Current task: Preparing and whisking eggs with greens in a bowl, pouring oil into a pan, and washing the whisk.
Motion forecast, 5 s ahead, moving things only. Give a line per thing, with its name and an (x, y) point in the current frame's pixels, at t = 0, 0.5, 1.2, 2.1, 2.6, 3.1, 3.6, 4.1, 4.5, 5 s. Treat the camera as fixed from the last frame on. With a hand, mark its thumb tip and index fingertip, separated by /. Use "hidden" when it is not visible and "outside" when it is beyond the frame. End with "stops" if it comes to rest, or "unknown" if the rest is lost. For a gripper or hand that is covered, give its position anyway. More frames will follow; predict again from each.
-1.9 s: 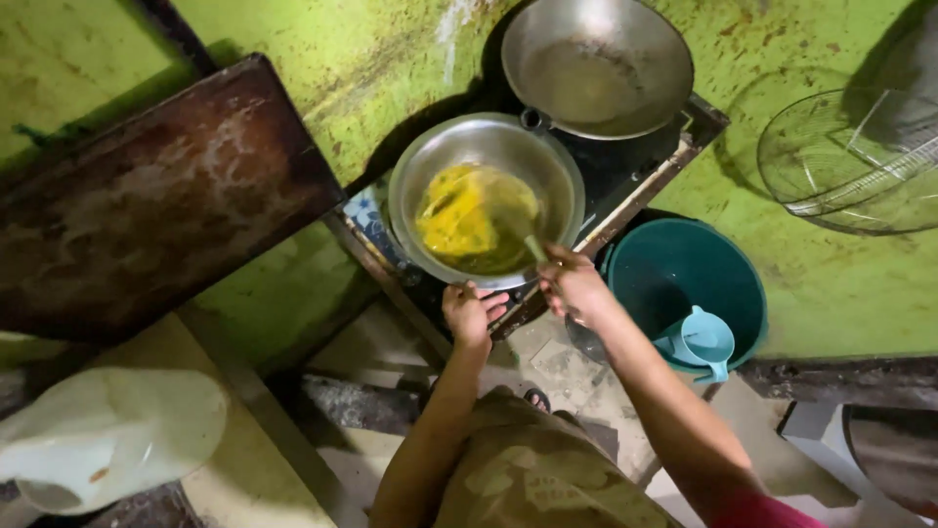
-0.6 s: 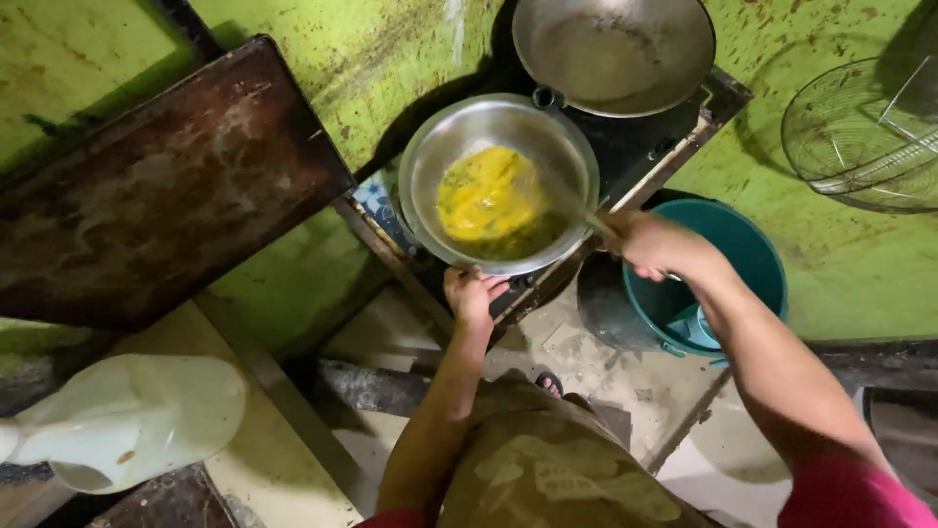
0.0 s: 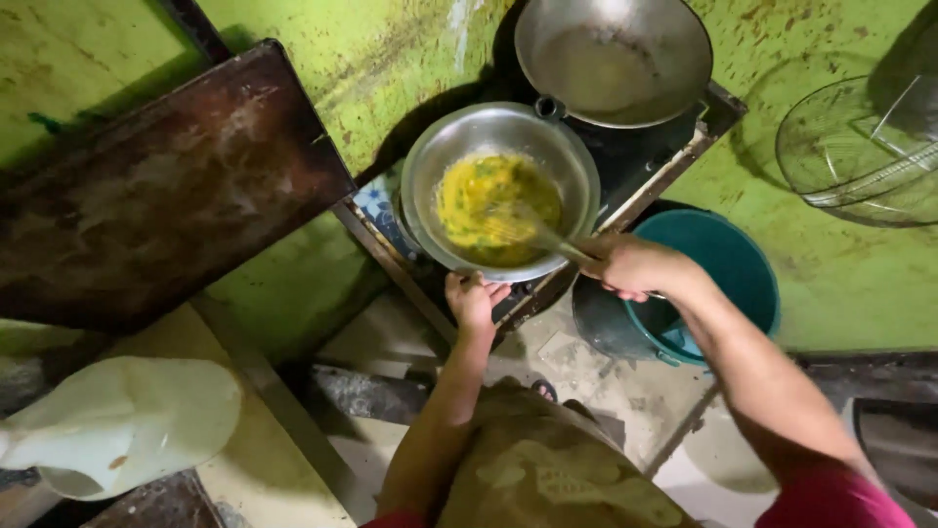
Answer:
steel wire whisk: (554, 241) (544, 213) (594, 185) (537, 237) (491, 253) (241, 510) outside outside outside outside
left hand: (480, 271)/(465, 267) (479, 269)/(467, 267) (476, 272)/(467, 271) (476, 274)/(485, 286) (446, 337)/(455, 324) outside outside outside outside outside
right hand: (577, 266)/(568, 254) (558, 243)/(561, 224) (618, 265)/(623, 208) (568, 302)/(573, 274) (542, 292)/(552, 292) (335, 503)/(331, 499) outside outside outside outside

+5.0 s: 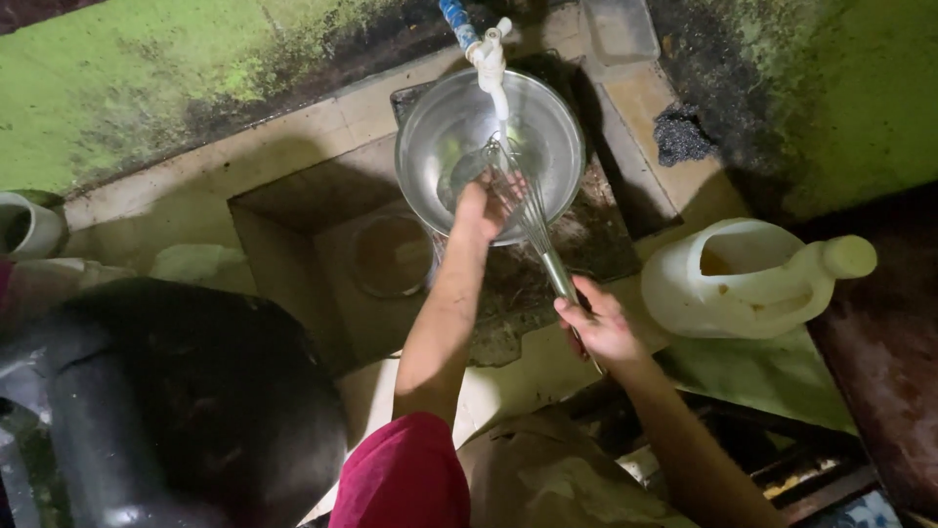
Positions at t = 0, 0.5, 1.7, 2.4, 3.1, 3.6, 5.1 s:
steel wire whisk: (541, 242) (545, 234) (548, 225) (567, 240) (536, 203) (547, 210) (695, 271)
white plastic tap handle: (490, 38) (490, 38) (490, 38) (490, 38) (490, 38) (490, 38) (494, 60)
left hand: (487, 167)/(503, 173) (495, 132)/(517, 146) (494, 136)/(493, 133) (484, 147)/(491, 141) (418, 131)/(422, 126) (506, 168)/(505, 161) (477, 66)/(494, 54)
right hand: (559, 298)/(557, 286) (570, 283)/(564, 290) (589, 298)/(588, 251) (598, 327)/(601, 280) (555, 262)/(560, 231) (550, 260)/(561, 227) (665, 368)/(701, 325)

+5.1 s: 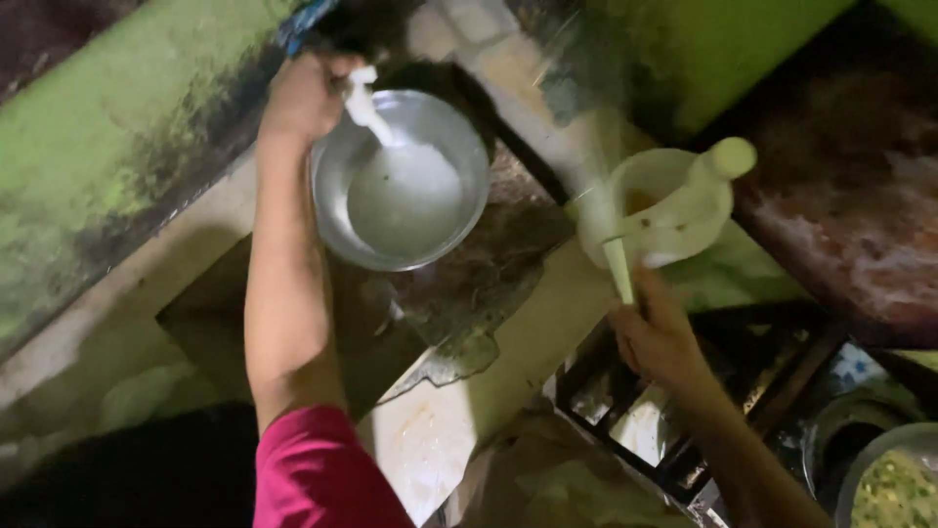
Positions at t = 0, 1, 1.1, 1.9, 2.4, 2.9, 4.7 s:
steel wire whisk: (608, 205) outside outside hidden hidden hidden hidden
white plastic tap handle: (355, 76) hidden hidden hidden hidden hidden (356, 51)
left hand: (339, 89)/(351, 71) outside outside outside outside outside (571, 446)/(557, 396)
right hand: (616, 304)/(633, 251) outside outside unknown

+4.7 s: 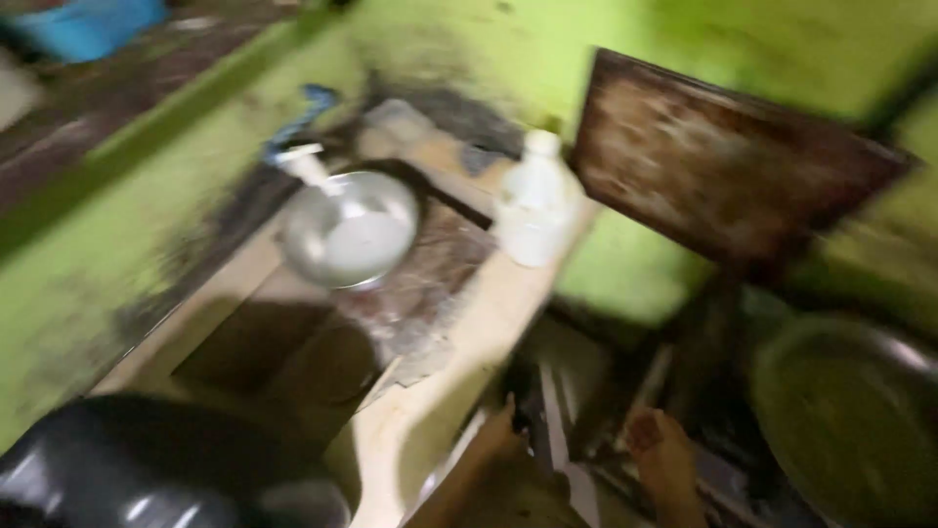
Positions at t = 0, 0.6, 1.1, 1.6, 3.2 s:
left hand: (532, 443)/(514, 403) (396, 354)/(394, 339) (366, 468)/(345, 466) (365, 442)/(348, 440) unknown
right hand: (662, 423)/(654, 410) (375, 305)/(362, 307) outside (228, 161)/(231, 173) (275, 239)/(249, 232)

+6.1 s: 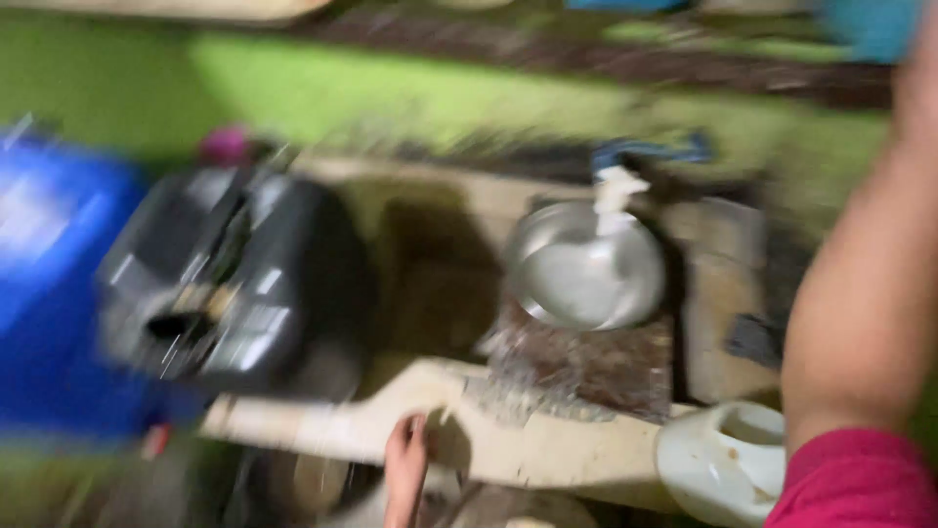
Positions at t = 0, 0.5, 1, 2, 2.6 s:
small steel rinsing bowl: (585, 265) (585, 265) (585, 265) (628, 280) (594, 295)
metal spoon: hidden hidden hidden (513, 271) (490, 239)
left hand: (419, 418)/(426, 417) (365, 504)/(369, 500) (383, 482)/(388, 477) (519, 329)/(503, 319) (490, 267)/(491, 265)

